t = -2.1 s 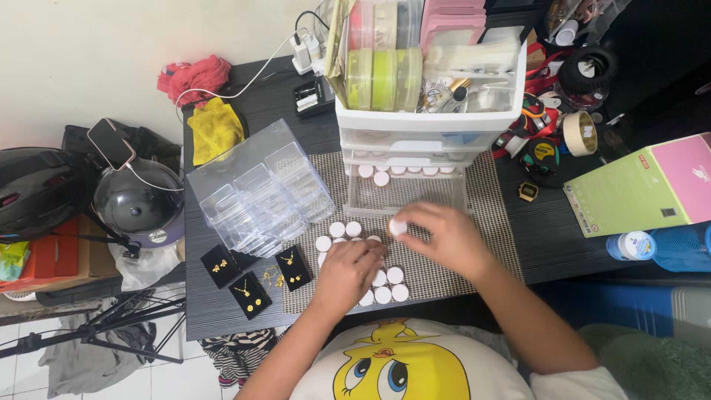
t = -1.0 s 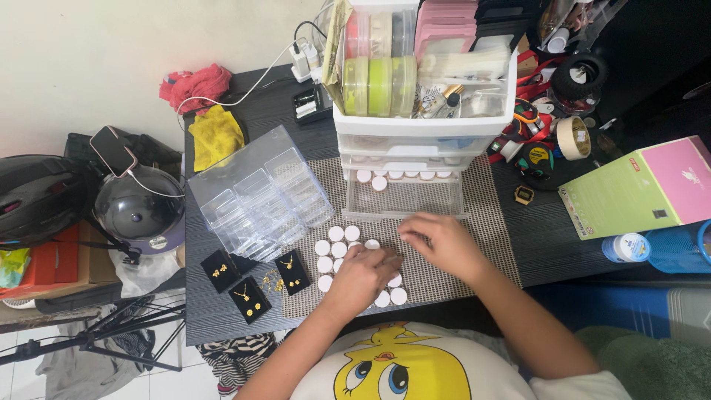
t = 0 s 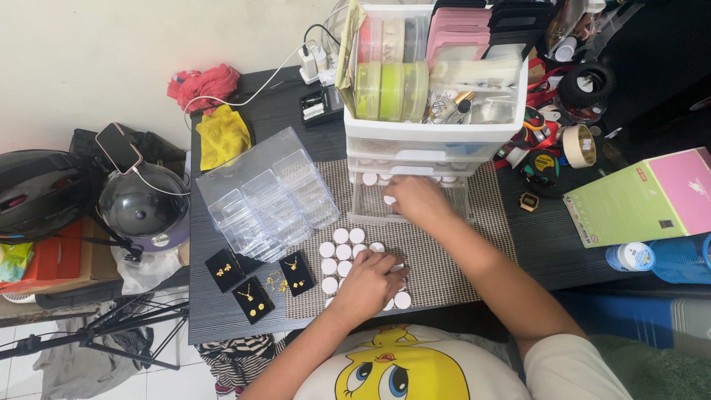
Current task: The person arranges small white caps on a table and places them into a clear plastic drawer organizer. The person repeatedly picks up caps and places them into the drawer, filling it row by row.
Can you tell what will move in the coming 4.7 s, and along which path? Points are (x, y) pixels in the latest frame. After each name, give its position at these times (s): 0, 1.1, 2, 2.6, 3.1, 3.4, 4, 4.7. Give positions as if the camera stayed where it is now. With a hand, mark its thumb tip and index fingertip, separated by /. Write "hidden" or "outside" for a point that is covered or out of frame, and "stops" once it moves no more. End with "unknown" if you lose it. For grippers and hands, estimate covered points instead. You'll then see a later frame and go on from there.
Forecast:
small white-capped jar: (390, 199) (394, 252) stops
small white-capped jar: (370, 178) (370, 178) (370, 180) (372, 193) (389, 211) (421, 282) (419, 299) (420, 298)
left hand: (401, 286)/(405, 274) (386, 271)/(386, 256) (395, 276)/(396, 259) (396, 278)/(396, 258) (403, 301)/(397, 258) (403, 301)/(402, 269) (403, 302)/(402, 270) (401, 292)/(401, 261)
right hand: (393, 205)/(386, 196) (403, 257)/(390, 243) (387, 199)/(365, 182) (385, 199)/(372, 195) (395, 220)/(387, 202) (423, 292)/(415, 273) (423, 310)/(412, 286) (436, 212)/(436, 199)

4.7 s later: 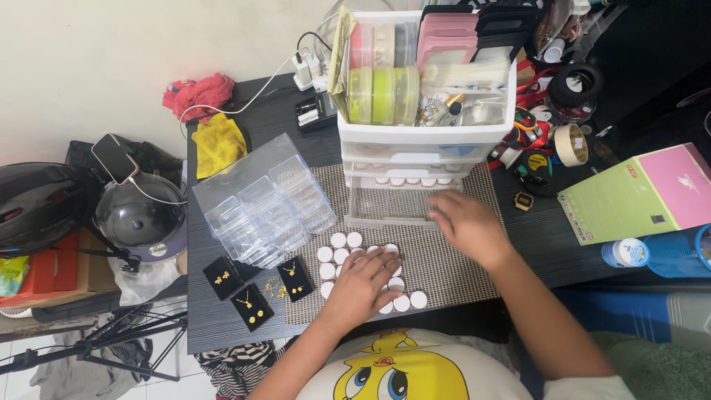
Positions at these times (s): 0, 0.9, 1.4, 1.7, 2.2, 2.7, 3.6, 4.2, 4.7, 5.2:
small white-capped jar: (428, 181) (424, 205) (418, 248) (414, 274) (410, 280) stops
small white-capped jar: (443, 180) (443, 180) (443, 180) (443, 180) (443, 180) (443, 180) (435, 194) (429, 202) (420, 216) (412, 262)
left hand: (399, 294)/(398, 263) (393, 286)/(394, 261) (392, 285)/(394, 269) (394, 287)/(397, 277) (399, 299)/(402, 277) (409, 315)/(415, 281) (416, 311)/(420, 294) (397, 292)/(398, 276) (395, 289)/(395, 271) (393, 289)/(394, 272)
right hand: (432, 213)/(431, 201) (426, 211)/(419, 204) (417, 260)/(415, 243) (414, 284)/(411, 269) (413, 280)/(409, 270) (418, 273)/(413, 263) (429, 203)/(438, 190) (433, 198)/(425, 196) (422, 230)/(420, 211) (412, 274)/(404, 256)

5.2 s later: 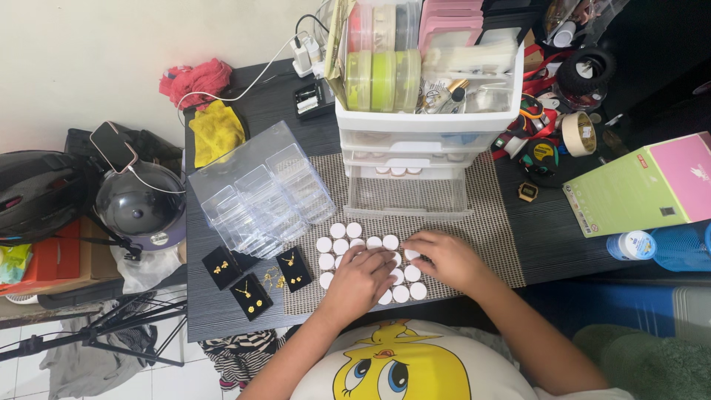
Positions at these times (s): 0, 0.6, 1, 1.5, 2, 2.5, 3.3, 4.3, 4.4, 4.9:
small white-capped jar: (413, 170) (413, 170) (413, 170) (412, 173) (424, 196) (425, 193) (406, 239) stops
small white-capped jar: (398, 170) (398, 170) (398, 170) (398, 170) (398, 170) (398, 170) (398, 170) (398, 170) (398, 170) (409, 192)
left hand: (393, 280)/(394, 263) (415, 293)/(415, 268) (414, 293)/(415, 271) (413, 293)/(414, 272) (414, 292)/(413, 272) (413, 292)/(415, 271) (413, 293)/(413, 268) (413, 293)/(408, 253) stops
right hand: (412, 265)/(404, 247) (416, 257)/(402, 239) (445, 202)/(427, 188) (424, 190)/(409, 174) (426, 198)/(414, 183) (424, 200)/(420, 188) (417, 248)/(404, 229) (416, 201)/(407, 188) (408, 195)/(398, 181) (414, 199)/(404, 183)

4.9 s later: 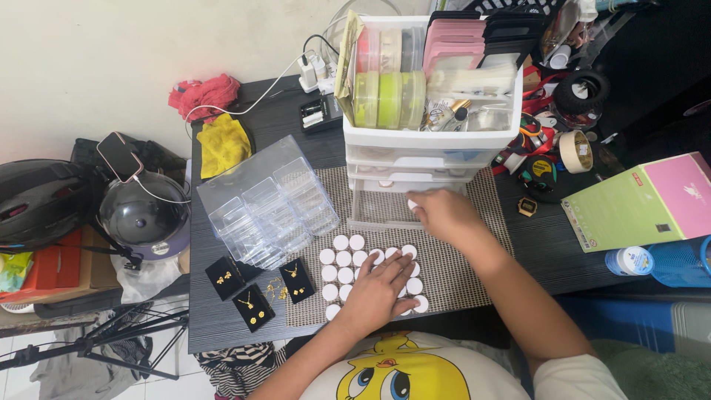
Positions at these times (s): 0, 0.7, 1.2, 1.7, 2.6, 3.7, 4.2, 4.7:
small white-capped jar: (413, 204) (424, 215) (438, 298) stops
small white-capped jar: (386, 183) (386, 183) (386, 183) (386, 183) (386, 183) (404, 209) (435, 268) (432, 285)
left hand: (417, 305)/(411, 265) (416, 304)/(411, 265) (418, 326)/(422, 313) (413, 320)/(424, 310) (402, 305)/(403, 296) (393, 298)/(395, 289) (411, 318)/(419, 303) (420, 324)/(434, 316)
right hand: (418, 211)/(407, 195) (422, 229)/(421, 210) (438, 311)/(430, 289) (434, 312)/(428, 292) (430, 252)/(426, 233) (407, 217)/(394, 206) (433, 280)/(428, 262) (434, 289)/(423, 278)

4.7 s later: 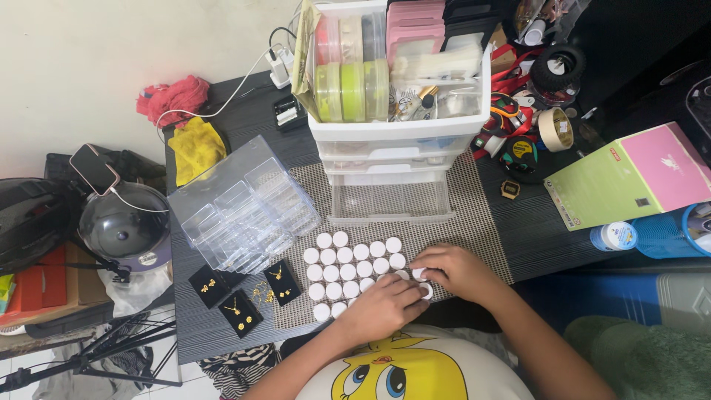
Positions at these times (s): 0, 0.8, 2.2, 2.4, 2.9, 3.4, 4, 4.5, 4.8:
small white-capped jar: hidden hidden (369, 192) (390, 211) (411, 254) stops
left hand: (410, 313)/(423, 304) (382, 283)/(387, 270) (378, 288)/(381, 276) (383, 290)/(388, 277) (395, 293)/(400, 272) (398, 295)/(402, 271) (386, 288)/(384, 262) stops
right hand: (422, 276)/(411, 266) (370, 209)/(359, 188) (373, 199)/(364, 190) (396, 221)/(387, 204) (414, 263)/(405, 249) (412, 263)/(402, 248) (369, 204)/(368, 177) (369, 205)/(366, 179) (383, 193)/(368, 182)

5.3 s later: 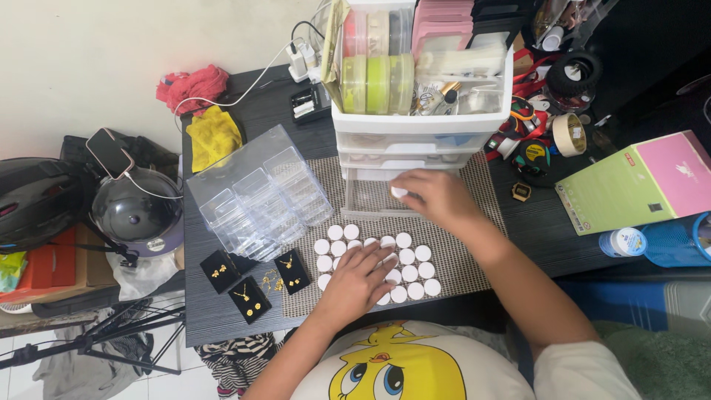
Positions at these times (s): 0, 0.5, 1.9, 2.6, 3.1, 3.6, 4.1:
small white-capped jar: (399, 191) (415, 240) stops
small white-capped jar: hidden hidden hidden (381, 188) (324, 248) (332, 232) (331, 235)
left hand: (393, 287)/(393, 261) (403, 291)/(405, 257) (376, 280)/(373, 253) (311, 256)/(310, 243) (314, 258)/(313, 248) (316, 263)/(317, 249) (359, 264)/(357, 246)
right hand: (401, 200)/(393, 186) (422, 246)/(412, 235) (386, 197)/(390, 172) (387, 196)/(375, 182) (330, 257)/(319, 241) (339, 240)/(334, 225) (389, 196)/(397, 171)

